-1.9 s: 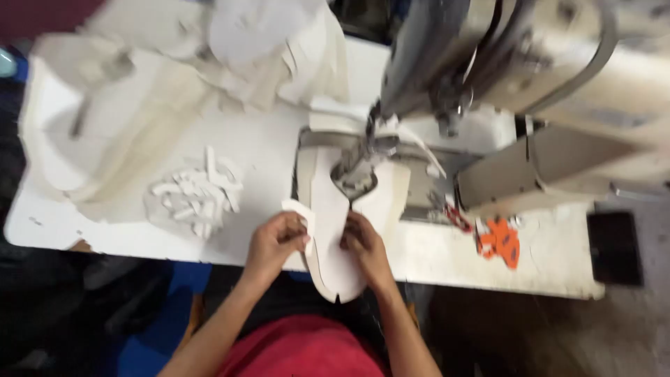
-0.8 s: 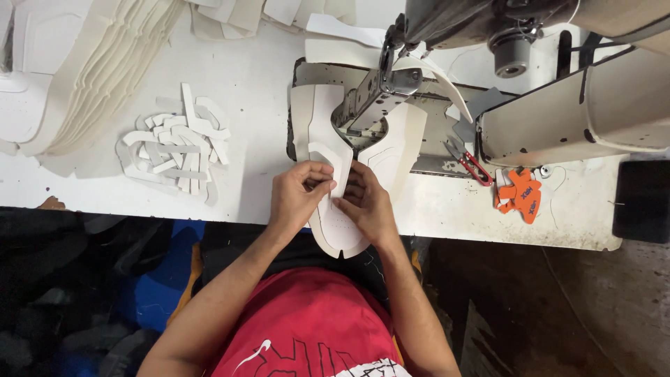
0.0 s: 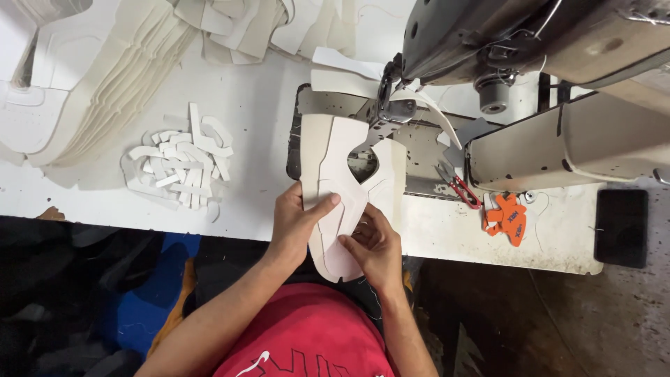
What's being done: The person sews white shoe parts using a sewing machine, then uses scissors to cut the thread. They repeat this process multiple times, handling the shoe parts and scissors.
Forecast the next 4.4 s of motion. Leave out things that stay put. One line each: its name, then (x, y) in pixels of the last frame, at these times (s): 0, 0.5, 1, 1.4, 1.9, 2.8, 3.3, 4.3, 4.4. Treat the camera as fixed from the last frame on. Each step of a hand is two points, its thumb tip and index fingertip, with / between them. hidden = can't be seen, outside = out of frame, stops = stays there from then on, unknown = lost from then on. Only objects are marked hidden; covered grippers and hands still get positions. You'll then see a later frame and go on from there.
white shoe upper: (345, 194) (361, 185) (370, 163) (368, 145) (367, 116) (363, 152) (361, 146) (417, 153) (421, 148)
small white curved strip: (354, 204) (368, 201) (359, 181) (364, 148) (355, 105) (382, 128) (383, 119) (406, 118) (409, 118)
left hand: (336, 198)/(333, 187) (351, 189)/(350, 182) (390, 152)/(385, 115) (398, 124)/(405, 105) (391, 91)/(401, 80) (394, 110)/(388, 90) (398, 99)/(391, 76) (398, 115)/(379, 95) (402, 116)/(381, 97)
right hand: (342, 238)/(356, 202) (350, 237)/(370, 207) (385, 174)/(376, 170) (390, 145)/(378, 147) (376, 111)/(363, 117) (408, 114)/(397, 122) (415, 106)/(389, 138) (477, 200)/(486, 160) (490, 193)/(493, 152)

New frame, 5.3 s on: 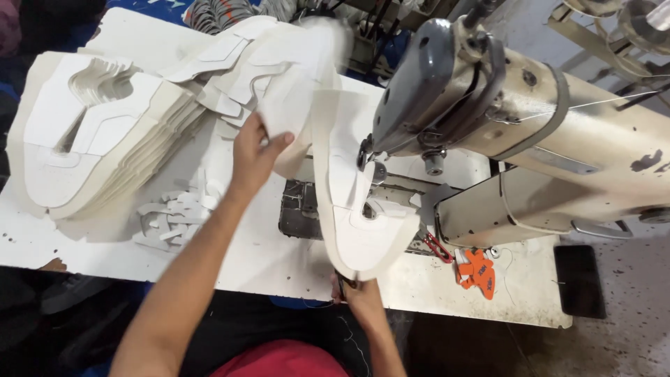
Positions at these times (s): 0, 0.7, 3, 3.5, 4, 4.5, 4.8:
white shoe upper: (358, 204) (358, 204) (377, 191) (374, 189) (370, 190) (367, 198) (366, 193)
white shoe upper: (295, 89) (248, 80) (314, 75) stops
black scissors: (341, 281) (334, 248) (356, 252) stops
left hand: (291, 136)/(279, 112) (274, 114)/(257, 103) (367, 170)/(358, 149) (365, 171)/(358, 149) (362, 171)/(353, 147) (361, 176)/(351, 151) (360, 182)/(349, 156)
right hand: (333, 278)/(335, 273) (322, 251)/(331, 246) unknown

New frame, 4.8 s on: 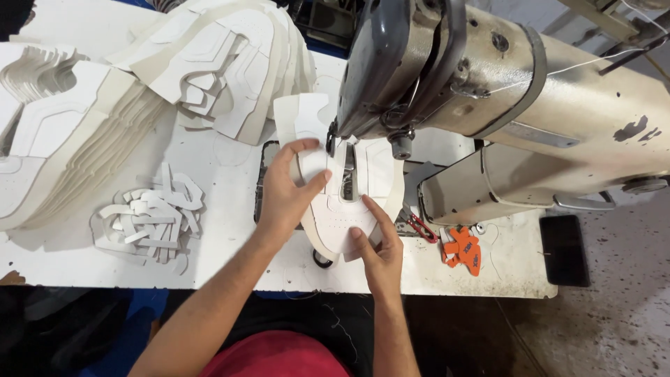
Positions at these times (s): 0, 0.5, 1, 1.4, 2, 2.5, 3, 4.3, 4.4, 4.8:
white shoe upper: (342, 183) (341, 177) (345, 158) (301, 150) (311, 192) (333, 175) (332, 164) (328, 158) (329, 152) (317, 140)
left hand: (328, 174)/(316, 147) (325, 176)/(314, 144) (329, 161)/(316, 112) (316, 188)/(295, 150) (303, 188)/(298, 170) (330, 197)/(322, 173) (333, 170)/(324, 149) (315, 143)/(320, 133) (317, 136)/(323, 129) (185, 131)/(153, 106)
right hand: (352, 228)/(365, 200) (351, 225)/(364, 195) (356, 201)/(371, 169) (516, 201)/(556, 180) (481, 212)/(521, 193) (358, 205)/(356, 207) (359, 180)/(355, 179) (350, 162)/(363, 147) (351, 162)/(364, 147) (363, 155)/(379, 132)

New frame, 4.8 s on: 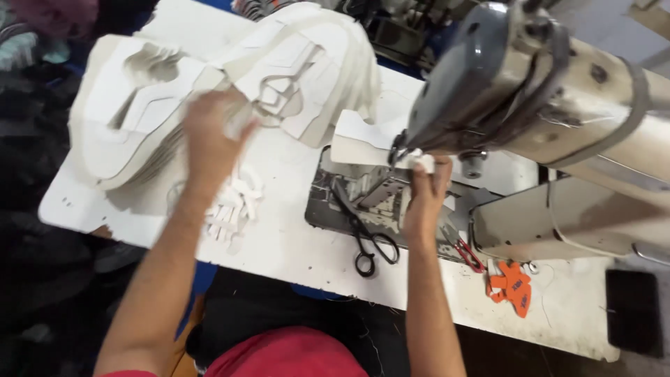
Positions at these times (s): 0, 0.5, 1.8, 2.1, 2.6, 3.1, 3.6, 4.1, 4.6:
white shoe upper: (375, 145) (345, 137) stops
white shoe upper: (134, 107) (92, 107) (348, 234) (353, 227) (352, 233) (350, 233) (351, 236) (340, 232) (338, 235)
small white curved strip: hidden hidden hidden (286, 213) (322, 244) (337, 232) (342, 232) (346, 240) (350, 247)
left hand: (253, 121)/(229, 96) (67, 132)/(31, 131) (223, 183)/(224, 180) (282, 226)/(286, 213) (327, 256)/(322, 251) (340, 240)/(334, 235) (342, 241)/(336, 235) (327, 235)/(321, 216) (332, 235)/(333, 225)
right hand: (419, 165)/(437, 144) (406, 213)/(427, 192) (349, 248)/(357, 238) (350, 243)/(356, 224) (349, 249)/(355, 227) (350, 253)/(357, 225) (336, 265)/(361, 224) (337, 275)/(359, 230) (335, 275)/(360, 236)

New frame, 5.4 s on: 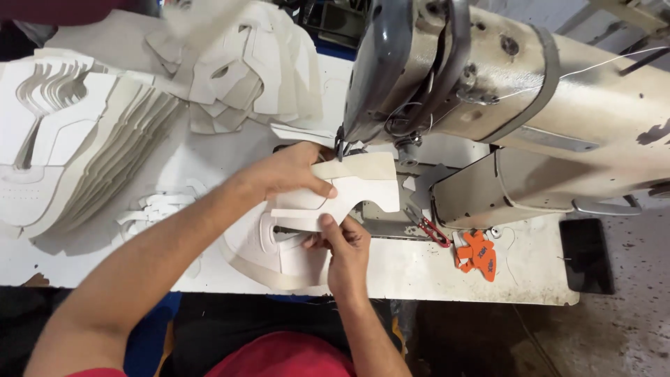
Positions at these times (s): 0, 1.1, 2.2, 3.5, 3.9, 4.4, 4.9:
white shoe upper: (301, 134) (301, 134) (301, 134) (182, 91) (222, 78) (222, 78) hidden
white shoe upper: (314, 215) (316, 195) (344, 189) (346, 192) (346, 192) (365, 187) (357, 178)
small white curved strip: (309, 217) (316, 189) (342, 176) stops
black scissors: (335, 287) (335, 287) (335, 287) (275, 255) (311, 252) stops
left hand: (332, 197)/(341, 167) (328, 175)/(317, 145) (333, 180)/(311, 155) (233, 117)/(197, 100) (265, 138)/(234, 105) (340, 170)/(322, 139) (337, 168)/(326, 142)
right hand: (325, 217)/(313, 220) (337, 180)/(330, 189) (372, 250)/(376, 234) (290, 248)/(306, 246) (358, 254)/(364, 237) (379, 228)/(401, 203) (380, 215)/(401, 185)

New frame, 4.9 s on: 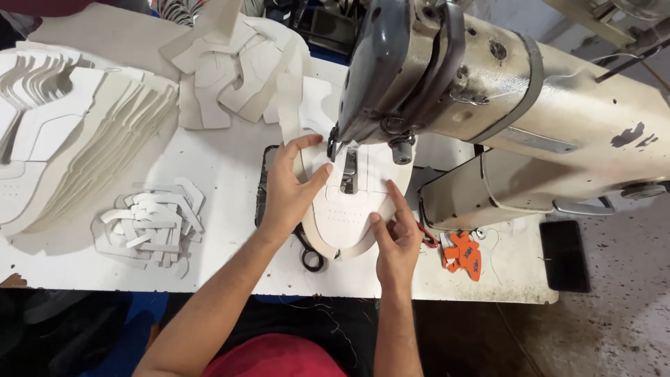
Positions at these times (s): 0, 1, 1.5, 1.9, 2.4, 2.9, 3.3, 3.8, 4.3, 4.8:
white shoe upper: (349, 178) (309, 167) (326, 167) (321, 184) (325, 184) (324, 170) (335, 162) (324, 165) (338, 162) (314, 142)
left hand: (328, 168)/(318, 142) (312, 213)/(314, 199) (296, 145)/(293, 137) (310, 200)/(306, 183) (317, 203)/(315, 182) (324, 172)/(322, 158) (337, 186)/(319, 157) (320, 187)/(309, 160) (317, 147)/(322, 131) (111, 128)/(55, 107)
right hand: (371, 216)/(392, 186) (515, 219)/(552, 202) (490, 226)/(535, 201) (471, 223)/(503, 200) (347, 220)/(344, 215) (356, 190)/(353, 184) (352, 192)/(347, 196) (340, 183)/(361, 149) (339, 178)/(363, 152) (362, 159)/(363, 140)

